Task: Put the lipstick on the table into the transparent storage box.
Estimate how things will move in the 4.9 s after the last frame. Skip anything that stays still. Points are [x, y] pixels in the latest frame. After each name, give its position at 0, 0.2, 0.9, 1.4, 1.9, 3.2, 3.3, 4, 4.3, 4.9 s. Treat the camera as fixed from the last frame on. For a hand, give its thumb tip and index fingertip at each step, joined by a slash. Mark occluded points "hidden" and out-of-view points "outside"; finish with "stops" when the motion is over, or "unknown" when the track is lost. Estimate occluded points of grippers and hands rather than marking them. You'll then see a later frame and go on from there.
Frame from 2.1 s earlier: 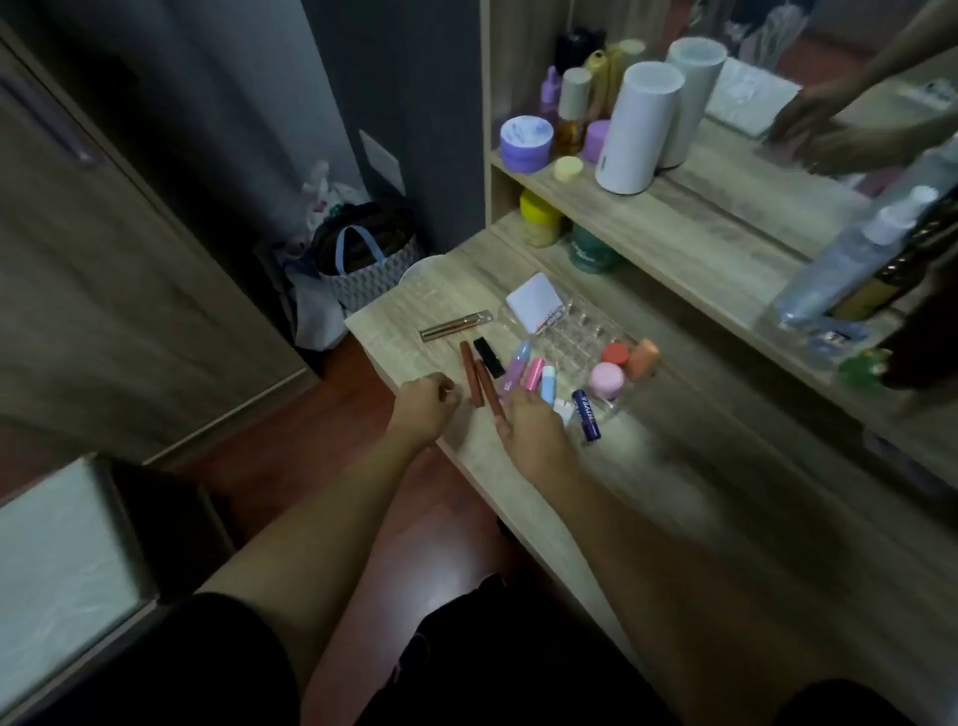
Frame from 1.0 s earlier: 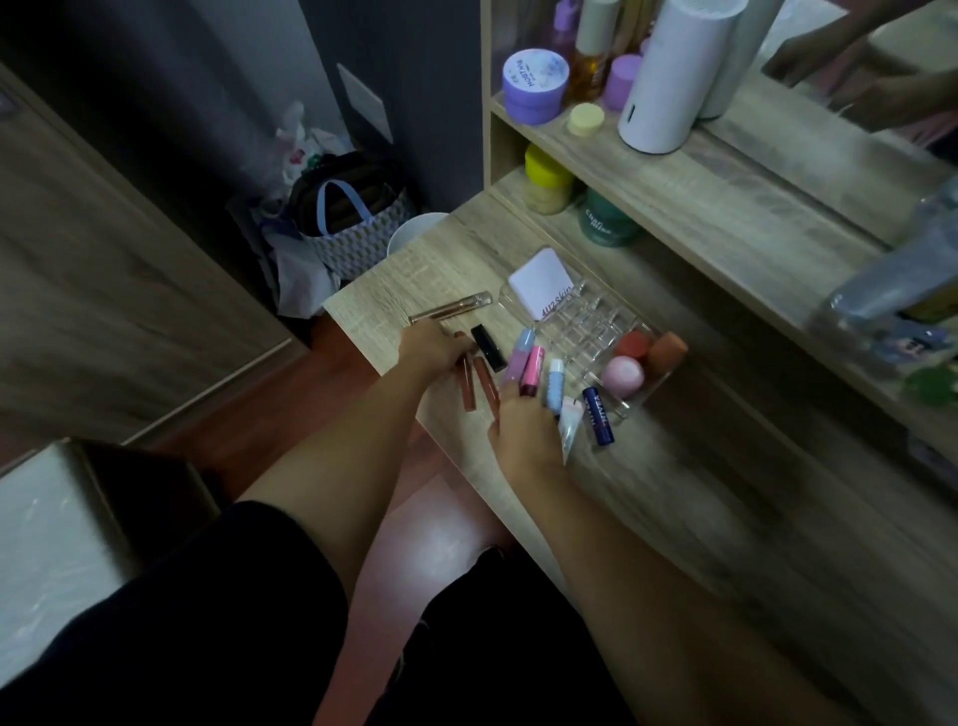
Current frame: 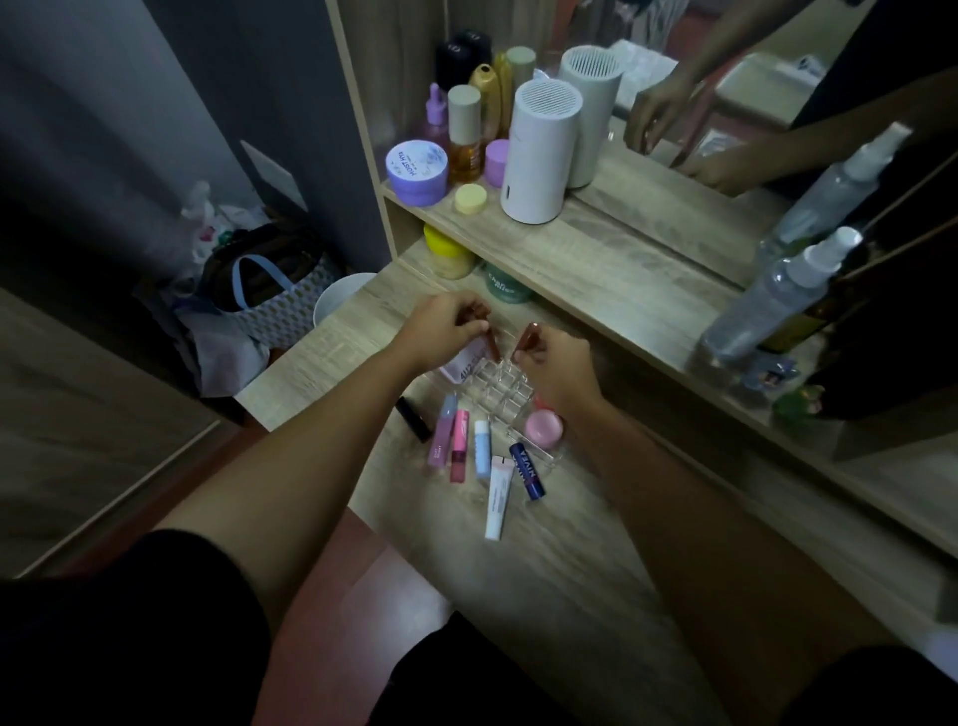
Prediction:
gold lipstick with clear cap: [370, 384] [370, 384] [370, 384] [370, 384] [383, 379] [405, 357] [432, 350] [469, 351] [477, 357] [482, 354]
pink gloss tube with blue cap: [443, 430] [443, 430] [443, 430] [443, 430] [439, 437] [498, 375] [522, 362] [546, 363] [537, 363] [533, 367]
left hand: [483, 325]/[485, 314] [489, 335]/[494, 322] [491, 341]/[499, 321] [444, 332]/[453, 314] [369, 393]/[375, 380] [407, 338]/[409, 338] [429, 327]/[431, 333] [469, 349]/[466, 341] [482, 361]/[479, 347] [486, 363]/[476, 329]
right hand: [520, 356]/[520, 353] [513, 359]/[516, 355] [518, 355]/[519, 342] [494, 362]/[508, 343] [439, 412]/[456, 399] [506, 362]/[513, 363] [534, 348]/[542, 349] [548, 358]/[561, 353] [538, 362]/[549, 353] [534, 376]/[551, 358]

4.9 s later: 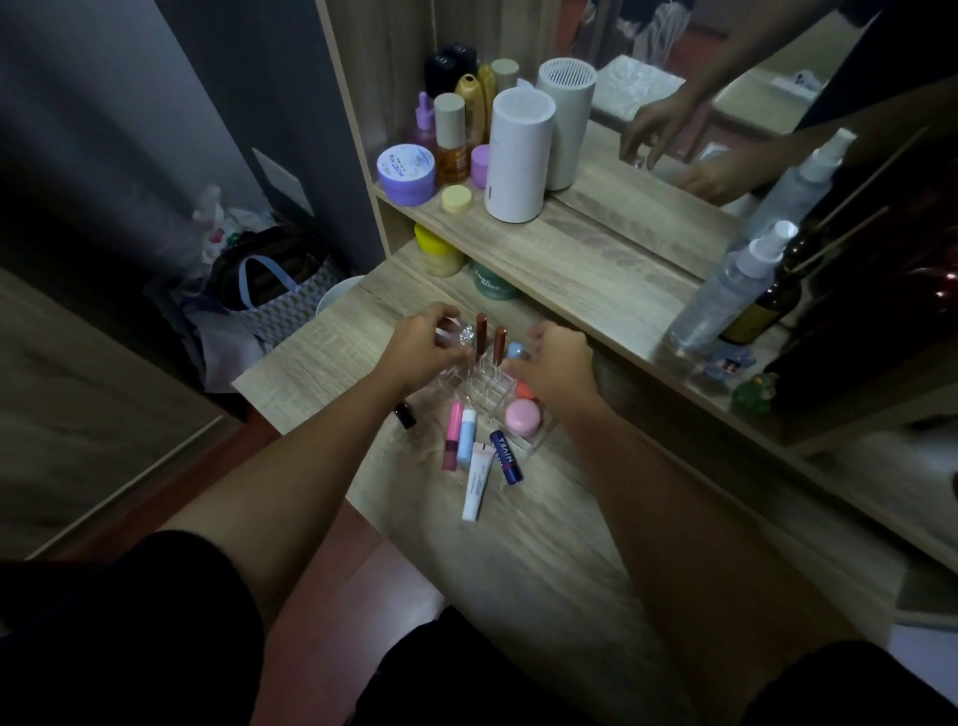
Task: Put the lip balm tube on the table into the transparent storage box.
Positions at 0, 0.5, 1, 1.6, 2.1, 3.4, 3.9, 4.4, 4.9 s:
light blue lip balm: [467, 436] [467, 436] [461, 442] [454, 394] [504, 510] [462, 386] [473, 364] [484, 370] [485, 367]
dark blue lip balm: [506, 457] [505, 454] [505, 461] [510, 414] [515, 386] [506, 383] [507, 380] stops
left hand: [466, 350]/[458, 318] [464, 452]/[470, 421] [459, 470]/[476, 434] [433, 398]/[435, 379] [490, 481]/[488, 444] [461, 399]/[455, 382] [470, 372]/[467, 351] [476, 377]/[475, 367] [479, 381]/[481, 361]
right hand: [511, 362]/[529, 346] [510, 466]/[513, 455] [504, 478]/[512, 451] [500, 429]/[509, 410] [510, 395]/[514, 386] [503, 394]/[507, 378] [506, 395]/[510, 372] stops

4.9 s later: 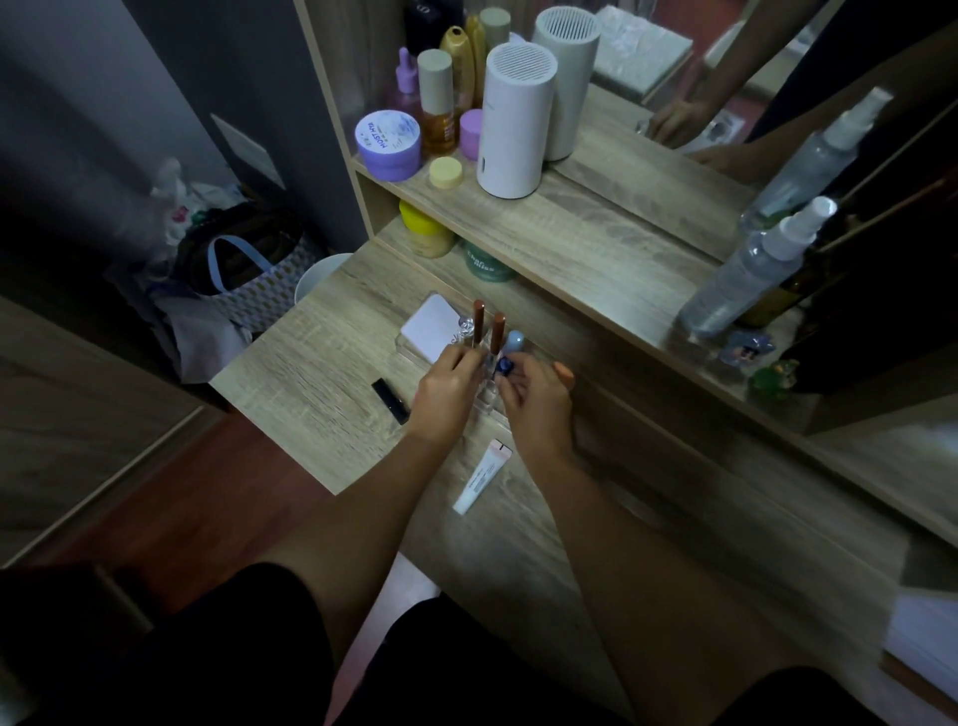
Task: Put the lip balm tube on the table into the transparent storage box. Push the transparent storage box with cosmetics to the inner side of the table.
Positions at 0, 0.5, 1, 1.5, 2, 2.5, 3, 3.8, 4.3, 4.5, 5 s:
black lipstick: [391, 400] [392, 405] [393, 400] [405, 368] [439, 352] [449, 362] stops
bright pink lip gloss: [424, 440] [424, 440] [406, 426] [448, 402] [474, 373] [473, 383] [474, 377] [467, 373] stops
white lip balm tube: [481, 477] [481, 477] [481, 477] [481, 477] [481, 477] [481, 477] [481, 477] [481, 477] [480, 470] [471, 464] [491, 384]
left hand: [478, 375]/[478, 354] [375, 390]/[375, 383] [400, 389]/[387, 377] [397, 371]/[397, 356] [433, 365]/[441, 347] [440, 370]/[454, 351] [440, 368]/[448, 353] [437, 372]/[445, 345] [416, 432]/[398, 395] stops
right hand: [501, 384]/[506, 360] [467, 440]/[469, 435] [414, 445]/[433, 429] [458, 425]/[454, 405] [467, 392]/[473, 376] [477, 407]/[486, 392] [470, 383]/[479, 364] [470, 399]/[483, 390] [464, 477]/[497, 473] [465, 467]/[481, 440] [491, 389]/[494, 385]

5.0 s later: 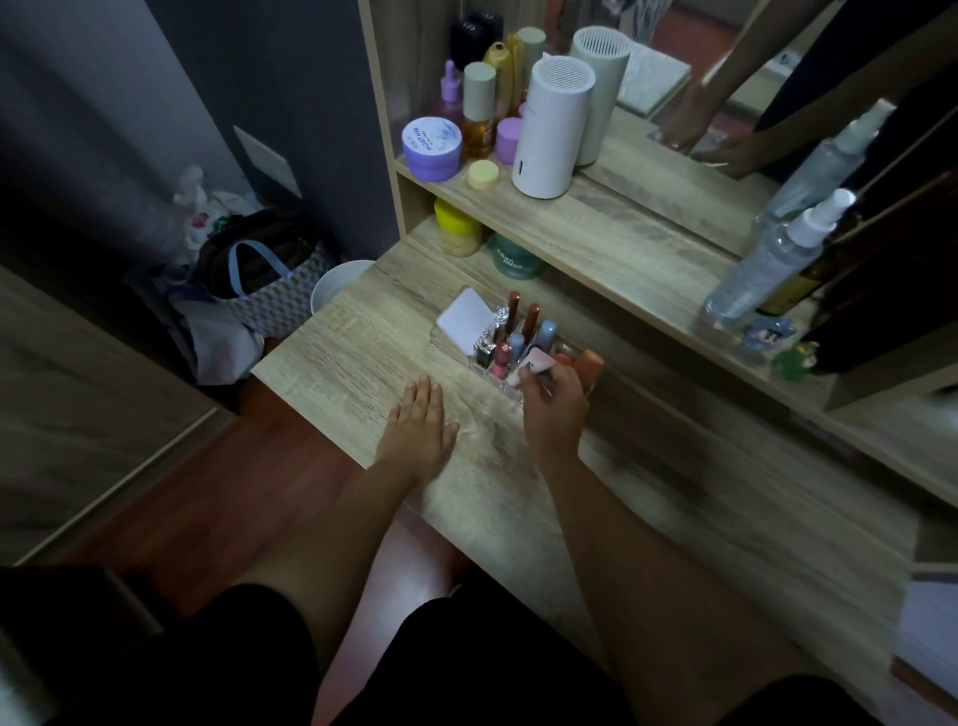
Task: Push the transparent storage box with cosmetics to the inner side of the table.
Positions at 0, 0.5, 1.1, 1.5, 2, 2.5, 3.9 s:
slim brown lipstick: [512, 313] [512, 313] [512, 313] [512, 313] [513, 312] [562, 343] [774, 463]
slim brown lipstick: [530, 323] [530, 323] [530, 323] [530, 323] [531, 322] [581, 355] [796, 476]
gold lipstick with clear cap: [498, 323] [498, 323] [498, 323] [498, 323] [500, 320] [550, 353] [767, 479]
pink gloss tube with blue cap: [545, 335] [545, 335] [545, 335] [545, 335] [546, 334] [596, 368] [811, 492]
light blue lip balm: [515, 344] [515, 344] [515, 344] [515, 344] [516, 342] [562, 374] [764, 492]
dark blue lip balm: [534, 356] [534, 356] [534, 356] [534, 356] [533, 355] [582, 390] [793, 512]
black lipstick: [484, 353] [484, 353] [484, 353] [484, 353] [483, 351] [528, 382] [723, 497]
bright pink lip gloss: [500, 361] [500, 361] [500, 361] [500, 361] [501, 361] [545, 394] [747, 515]
white lip balm tube: [531, 367] [528, 368] [519, 370] [519, 370] [518, 372] [565, 406] [768, 530]
transparent storage box: [513, 361] [513, 361] [513, 361] [513, 361] [514, 358] [559, 389] [756, 507]
left hand: [453, 419]/[432, 381] [452, 421]/[432, 381] [443, 413]/[427, 378] [429, 367]/[411, 329] [438, 358]/[451, 318] [478, 378]/[491, 344] [677, 483]/[673, 442]
right hand: [527, 374]/[529, 371] [518, 381]/[526, 371] [514, 388]/[530, 382] [525, 421]/[597, 408] [525, 413]/[580, 382] [572, 446]/[638, 402] [766, 564]/[846, 522]

